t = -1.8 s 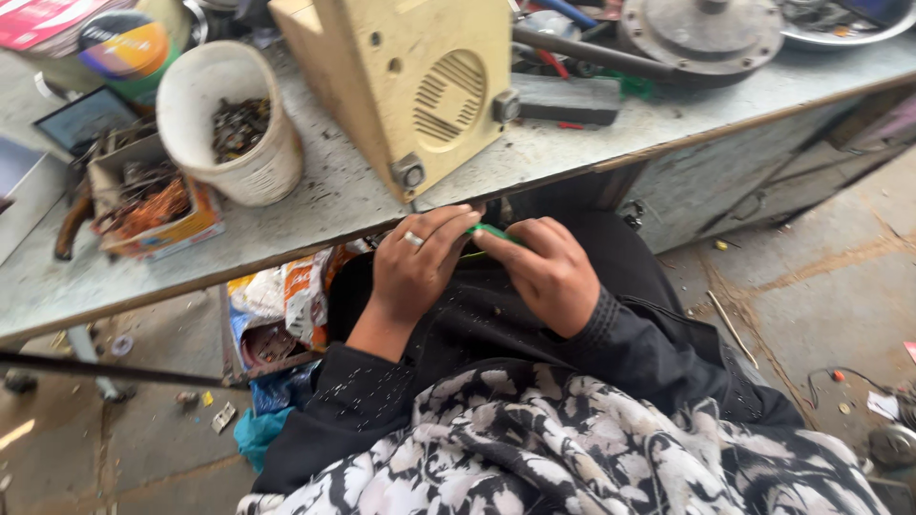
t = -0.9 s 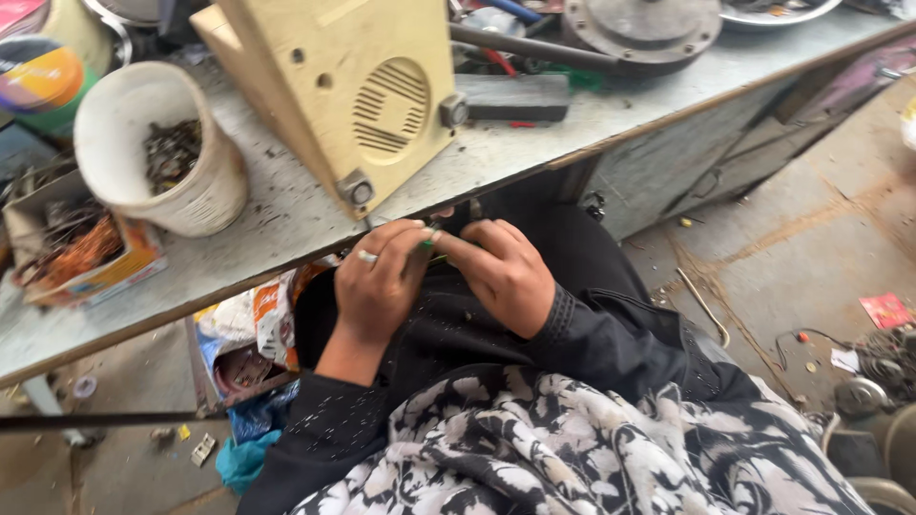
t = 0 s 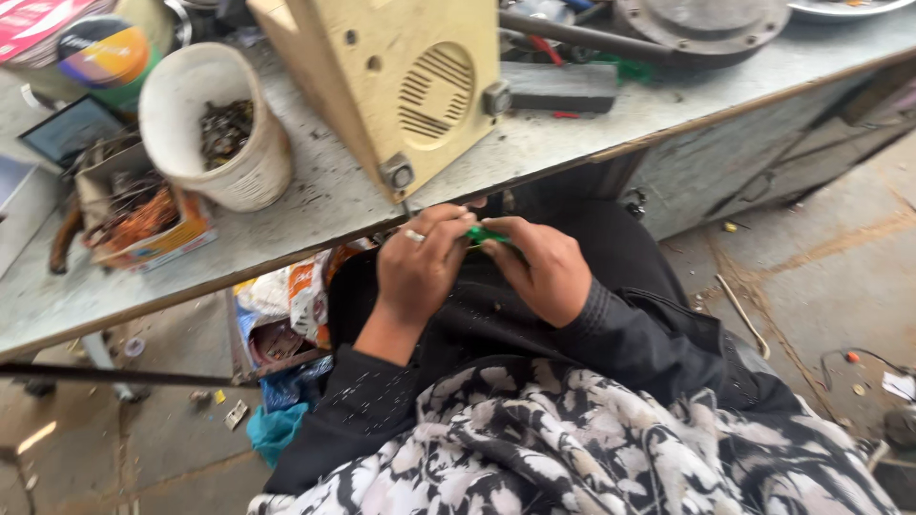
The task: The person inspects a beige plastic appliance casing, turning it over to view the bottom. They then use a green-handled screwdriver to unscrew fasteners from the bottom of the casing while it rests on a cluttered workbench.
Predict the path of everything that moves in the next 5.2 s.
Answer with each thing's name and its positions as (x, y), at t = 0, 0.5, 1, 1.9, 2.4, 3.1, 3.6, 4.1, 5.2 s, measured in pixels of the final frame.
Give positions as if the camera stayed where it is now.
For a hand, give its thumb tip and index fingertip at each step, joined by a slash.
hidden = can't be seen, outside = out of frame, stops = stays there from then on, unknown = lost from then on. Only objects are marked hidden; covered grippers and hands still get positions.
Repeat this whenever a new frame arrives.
left hand: (472, 229)/(472, 217) (473, 228)/(469, 223) (470, 231)/(472, 214) (472, 235)/(477, 214) (476, 236)/(486, 204) (476, 236)/(486, 201) (477, 235)/(488, 200) (472, 238)/(484, 200) (469, 228)/(474, 200)
right hand: (487, 252)/(488, 219) (483, 253)/(482, 220) (482, 254)/(480, 223) (485, 250)/(487, 230) (495, 247)/(496, 222) (498, 243)/(496, 215) (496, 239)/(494, 215) (492, 234)/(493, 216) (486, 254)/(472, 232)

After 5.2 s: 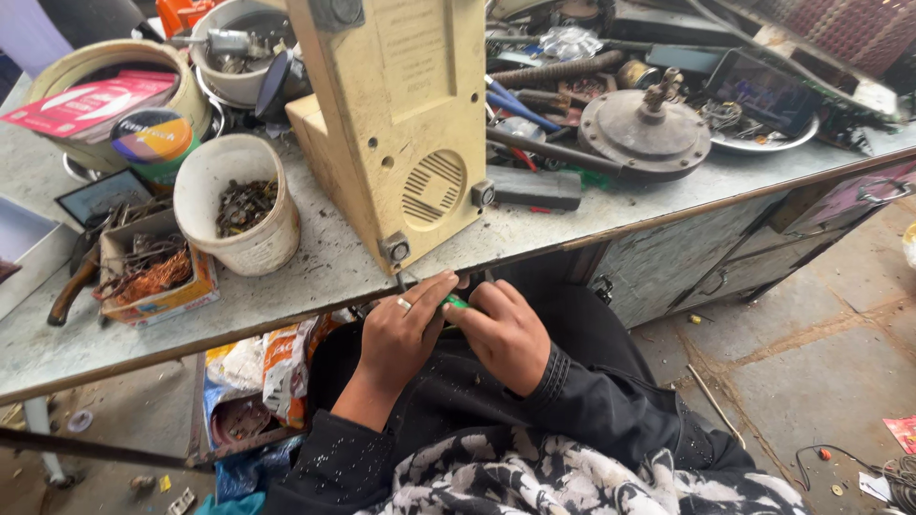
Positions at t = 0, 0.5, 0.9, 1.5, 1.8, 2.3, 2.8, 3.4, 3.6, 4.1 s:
right hand: (461, 325)/(449, 306) (466, 324)/(460, 300) (466, 322)/(460, 304) (459, 326)/(469, 299) (460, 324)/(469, 301) (458, 327)/(467, 297) (456, 328)/(465, 295) (452, 333)/(465, 292) (458, 322)/(464, 295) (456, 323)/(464, 287)

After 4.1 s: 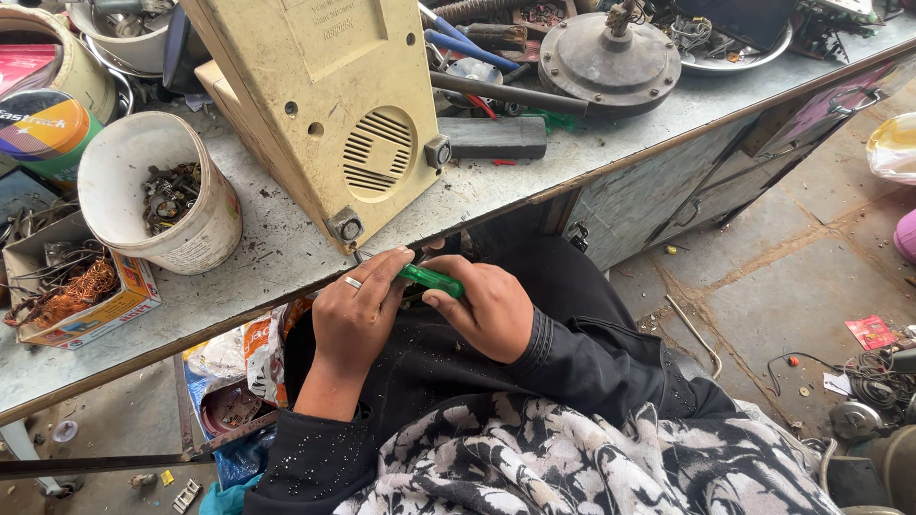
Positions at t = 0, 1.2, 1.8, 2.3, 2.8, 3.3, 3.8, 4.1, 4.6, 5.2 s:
right hand: (424, 299)/(429, 259) (422, 299)/(427, 266) (416, 312)/(426, 270) (427, 300)/(430, 268) (429, 293)/(429, 260) (443, 297)/(421, 282) (439, 299)/(417, 275) (439, 299)/(417, 275) (435, 289)/(436, 265) (430, 298)/(428, 269)

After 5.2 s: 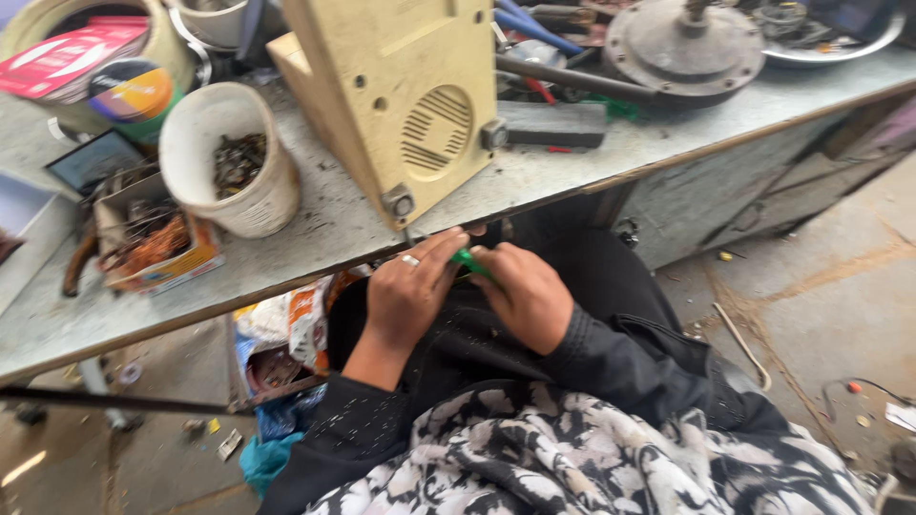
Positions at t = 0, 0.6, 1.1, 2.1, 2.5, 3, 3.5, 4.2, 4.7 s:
left hand: (459, 258)/(462, 234) (458, 259)/(466, 234) (458, 257)/(465, 233) (457, 255)/(464, 232) (455, 257)/(465, 233) (454, 256)/(461, 232) (405, 256)/(431, 249) (380, 242)/(414, 236) (379, 241)/(415, 234)

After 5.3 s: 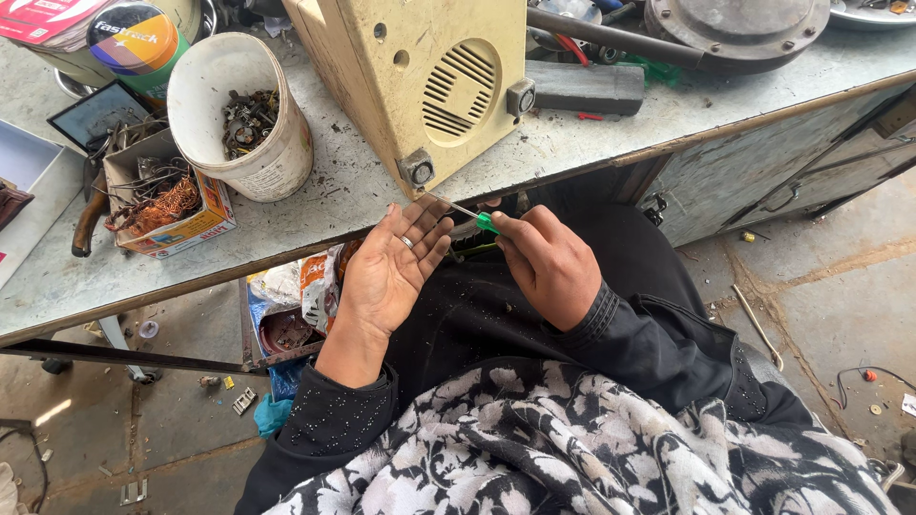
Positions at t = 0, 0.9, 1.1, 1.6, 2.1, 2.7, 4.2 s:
right hand: (501, 244)/(494, 217) (495, 244)/(492, 218) (504, 246)/(484, 222) (498, 248)/(489, 222) (484, 254)/(492, 222) (490, 243)/(497, 209) (494, 236)/(499, 201)

